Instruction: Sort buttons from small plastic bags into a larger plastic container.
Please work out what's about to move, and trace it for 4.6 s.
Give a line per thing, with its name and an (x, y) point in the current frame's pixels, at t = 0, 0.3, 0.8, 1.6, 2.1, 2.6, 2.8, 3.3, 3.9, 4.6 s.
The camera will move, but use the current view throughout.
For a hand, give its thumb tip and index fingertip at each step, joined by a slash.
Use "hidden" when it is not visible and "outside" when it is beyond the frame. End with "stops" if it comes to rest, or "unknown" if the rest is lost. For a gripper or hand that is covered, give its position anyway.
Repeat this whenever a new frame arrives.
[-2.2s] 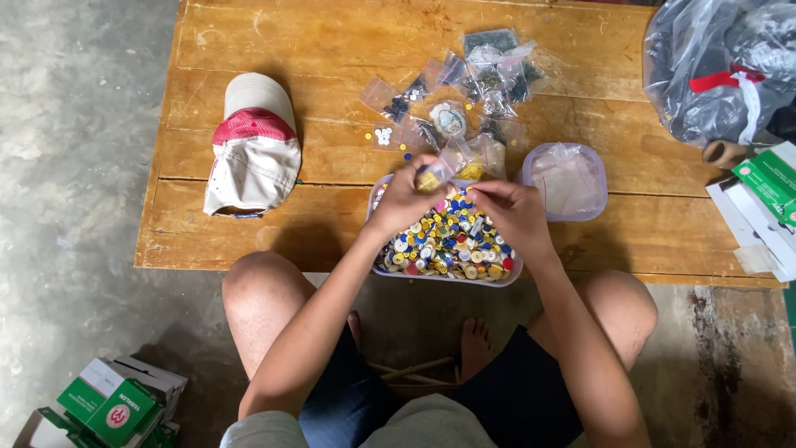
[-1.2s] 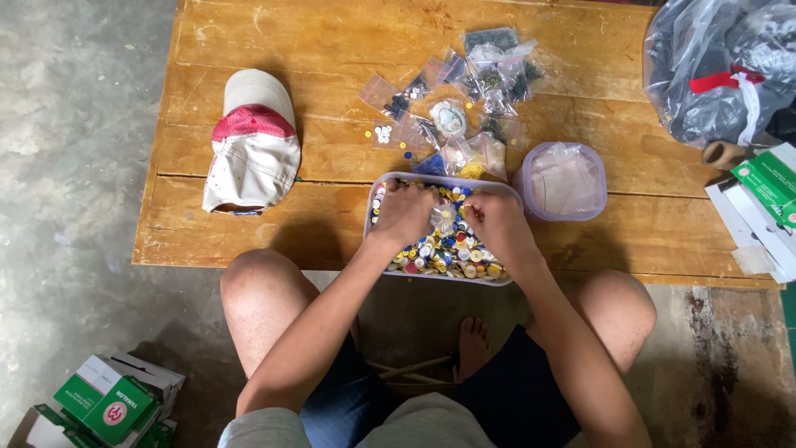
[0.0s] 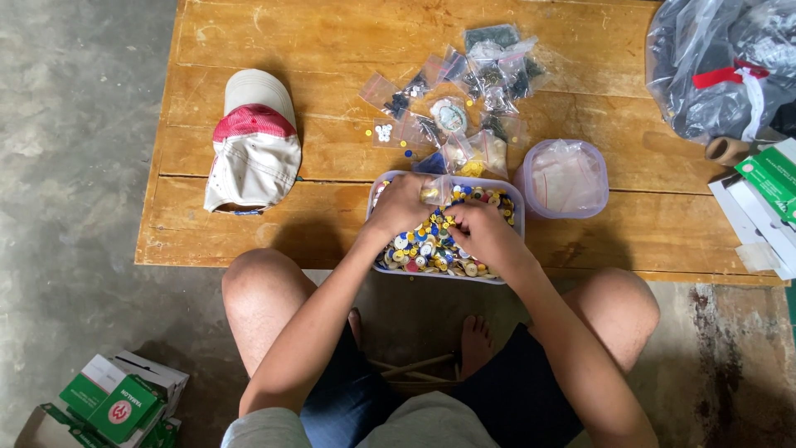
small clear bag of yellow buttons: (435, 192) (435, 192) (436, 193) (438, 185) (440, 187) (441, 188) (443, 189) (447, 195) (440, 183) (439, 171)
yellow button: hidden (449, 225) (457, 202) (463, 188) (471, 186) (469, 186) (473, 188) (466, 189) hidden hidden
left hand: (439, 208)/(441, 195) (439, 207)/(441, 197) (445, 208)/(450, 199) (459, 190)/(461, 178) (460, 188)/(467, 175) (462, 183)/(466, 174) (470, 189)/(470, 180) (472, 200)/(468, 184) (468, 188)/(459, 177) (456, 141)/(452, 137)
right hand: (451, 229)/(446, 216) (451, 227)/(449, 219) (459, 209)/(454, 199) (460, 196)/(460, 183) (469, 195)/(469, 186) (465, 191)/(465, 181) (470, 191)/(468, 183) (470, 192)/(464, 183) (490, 179)/(484, 169) (476, 210)/(477, 204)

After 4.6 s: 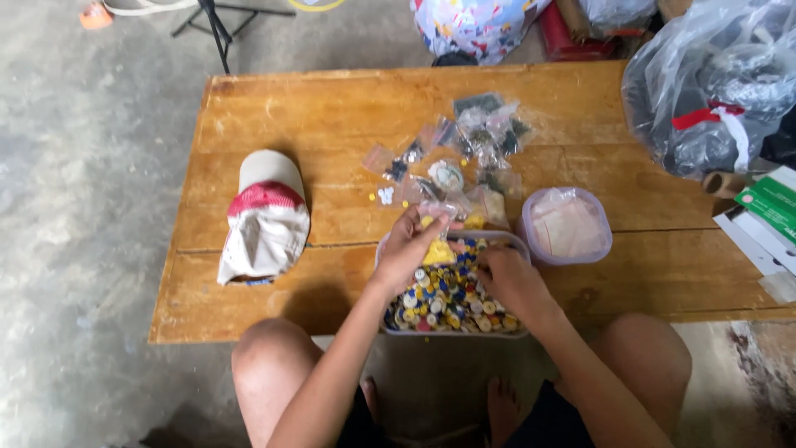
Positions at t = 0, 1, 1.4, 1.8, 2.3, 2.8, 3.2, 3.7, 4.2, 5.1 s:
small clear bag of yellow buttons: (437, 239) (430, 226) (429, 228) (423, 251) (423, 252) (431, 252) (433, 242) (429, 240) (434, 243) (456, 254)
yellow button: hidden hidden hidden hidden hidden (449, 260) (461, 251) (467, 244) (465, 250) hidden
left hand: (449, 212)/(446, 208) (452, 221)/(436, 211) (447, 220)/(441, 214) (430, 263)/(428, 256) (425, 271)/(422, 254) (448, 266)/(444, 253) (456, 257)/(453, 239) (457, 250)/(454, 234) (461, 254)/(457, 242) (479, 266)/(466, 250)
right hand: (478, 270)/(479, 265) (470, 256)/(467, 248) (460, 256)/(460, 256) (456, 264)/(455, 261) (445, 277)/(440, 270) (454, 261)/(450, 257) (462, 252)/(457, 242) (472, 245)/(467, 236) (467, 249)/(462, 237) (476, 253)/(459, 241)

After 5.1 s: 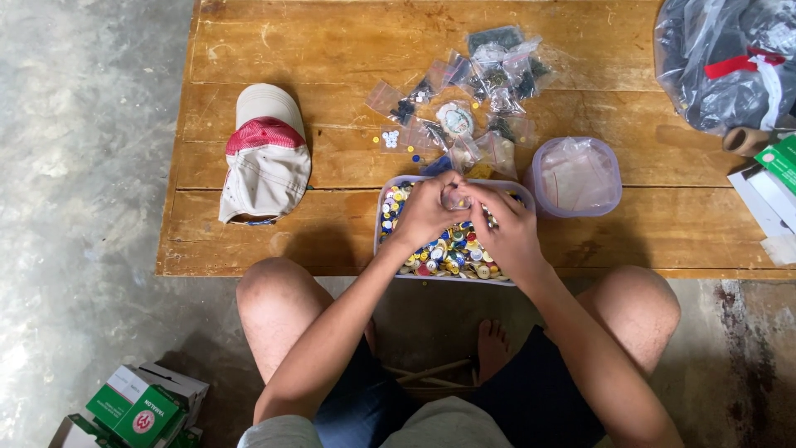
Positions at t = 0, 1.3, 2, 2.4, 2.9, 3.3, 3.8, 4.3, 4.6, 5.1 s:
small clear bag of yellow buttons: (455, 198) (430, 172) (425, 175) (434, 184) (427, 195) (430, 201) (436, 205) (434, 197) (433, 194) (448, 214)
small bunch of yellow buttons: hidden hidden hidden hidden hidden (440, 214) (446, 216) (446, 210) (455, 212) (466, 204)
left hand: (478, 211)/(466, 194) (448, 160)/(447, 152) (437, 150)/(437, 156) (446, 196)/(439, 186) (427, 209)/(435, 201) (423, 214)/(428, 205) (428, 214)/(430, 205) (446, 215)/(437, 206) (445, 212)/(438, 204) (445, 228)/(442, 219)
right hand: (476, 196)/(458, 182) (485, 202)/(483, 202) (478, 209)/(476, 202) (481, 201)/(478, 201) (449, 209)/(442, 205) (441, 221)/(437, 209) (447, 221)/(443, 213) (448, 211)/(443, 206) (458, 216)/(452, 211) (468, 210)/(467, 206)

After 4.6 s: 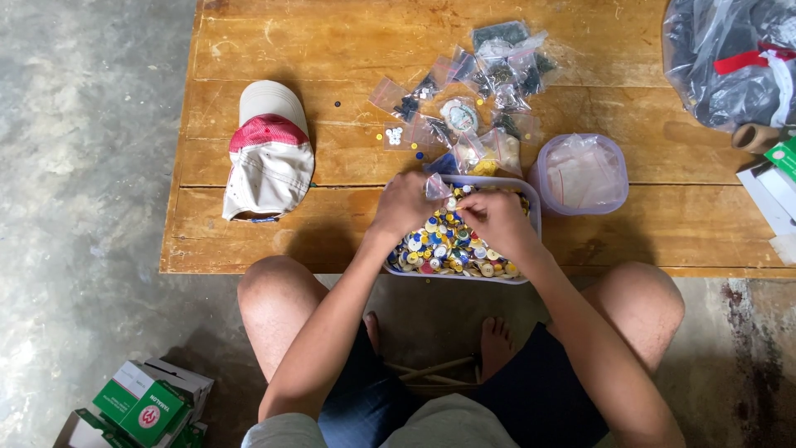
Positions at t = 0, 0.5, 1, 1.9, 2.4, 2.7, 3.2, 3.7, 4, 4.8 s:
small clear bag of yellow buttons: (437, 189) (452, 210) (446, 201) (437, 207) (435, 208) (438, 207) (436, 197) (438, 207) (439, 204) (447, 190)
small bunch of yellow buttons: (459, 208) (470, 200) (467, 210) (458, 217) (450, 219) (449, 220) (451, 212) (452, 218) (451, 218) (469, 192)
left hand: (448, 207)/(441, 200) (449, 224)/(446, 215) (440, 210)/(440, 205) (432, 221)/(433, 206) (431, 229)/(430, 210) (431, 225)/(430, 207) (429, 207)/(429, 201) (433, 224)/(431, 210) (433, 220)/(431, 207) (462, 202)/(464, 188)
right hand: (462, 211)/(455, 207) (472, 206)/(470, 202) (469, 215)/(463, 213) (456, 225)/(455, 219) (451, 226)/(445, 216) (451, 226)/(447, 219) (447, 219)/(447, 213) (449, 222)/(444, 216) (449, 221)/(446, 213) (467, 197)/(456, 191)

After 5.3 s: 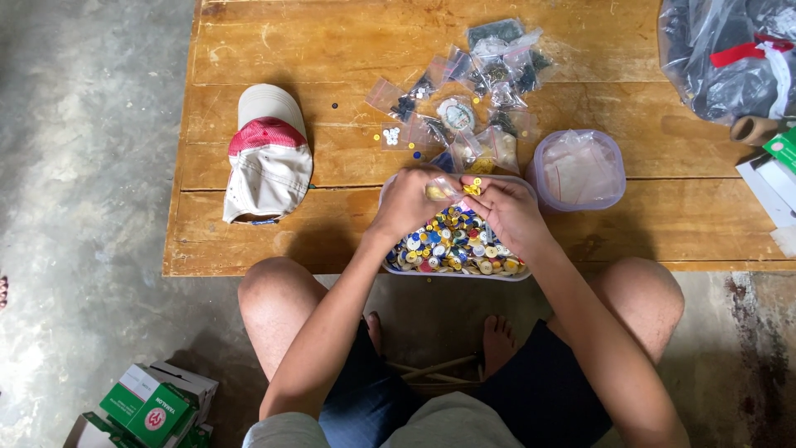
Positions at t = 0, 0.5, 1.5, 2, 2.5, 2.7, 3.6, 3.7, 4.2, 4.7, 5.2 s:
small clear bag of yellow buttons: (440, 189) (430, 183) (455, 194) (458, 192) (456, 184) (458, 184) (463, 180) (464, 180) (472, 183) (466, 189) (435, 169)
left hand: (455, 204)/(460, 189) (438, 199)/(444, 183) (464, 209)/(450, 197) (466, 218)/(462, 176) (461, 193)/(461, 173) (459, 186)/(461, 167) (460, 174)/(466, 168) (457, 163)/(463, 173) (472, 201)/(468, 170) (480, 203)/(476, 170) (433, 145)/(458, 151)
right hand: (477, 195)/(463, 177) (485, 187)/(472, 168) (473, 188)/(457, 178) (483, 180)/(480, 189) (490, 176)/(478, 183) (492, 176)/(479, 176) (486, 178)/(483, 183) (490, 174)/(487, 174) (498, 168)/(491, 178) (491, 170)/(475, 171) (479, 203)/(487, 195)

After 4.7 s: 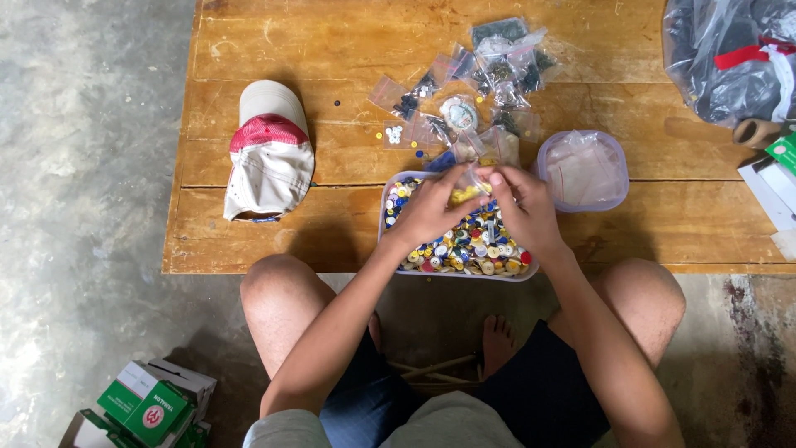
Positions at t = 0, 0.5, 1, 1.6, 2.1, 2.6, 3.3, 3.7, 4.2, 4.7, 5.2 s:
small clear bag of yellow buttons: (469, 188) (438, 167) (425, 162) (434, 168) (442, 201) (440, 198) (436, 188) (443, 195) (446, 198) (448, 202) (446, 193)
handful of mostly yellow buttons: hidden hidden hidden hidden hidden (459, 220) (470, 214) (473, 213) stops
left hand: (482, 202)/(479, 169) (437, 144)/(461, 150) (415, 137)/(442, 134) (426, 140)/(451, 144) (435, 218)/(437, 199) (440, 213)/(445, 199) (449, 191)/(455, 185) (437, 212)/(456, 200) (443, 208)/(462, 198) (455, 216)/(467, 199) (458, 208)/(467, 197)
right hand: (495, 169)/(478, 170) (481, 203)/(489, 195) (466, 215)/(436, 193) (472, 206)/(464, 200) (481, 212)/(476, 212) (470, 217)/(463, 209) (479, 194)/(462, 200) (472, 190)/(465, 195) (468, 199)/(463, 193) (469, 200)/(460, 191) (470, 193)/(465, 184)

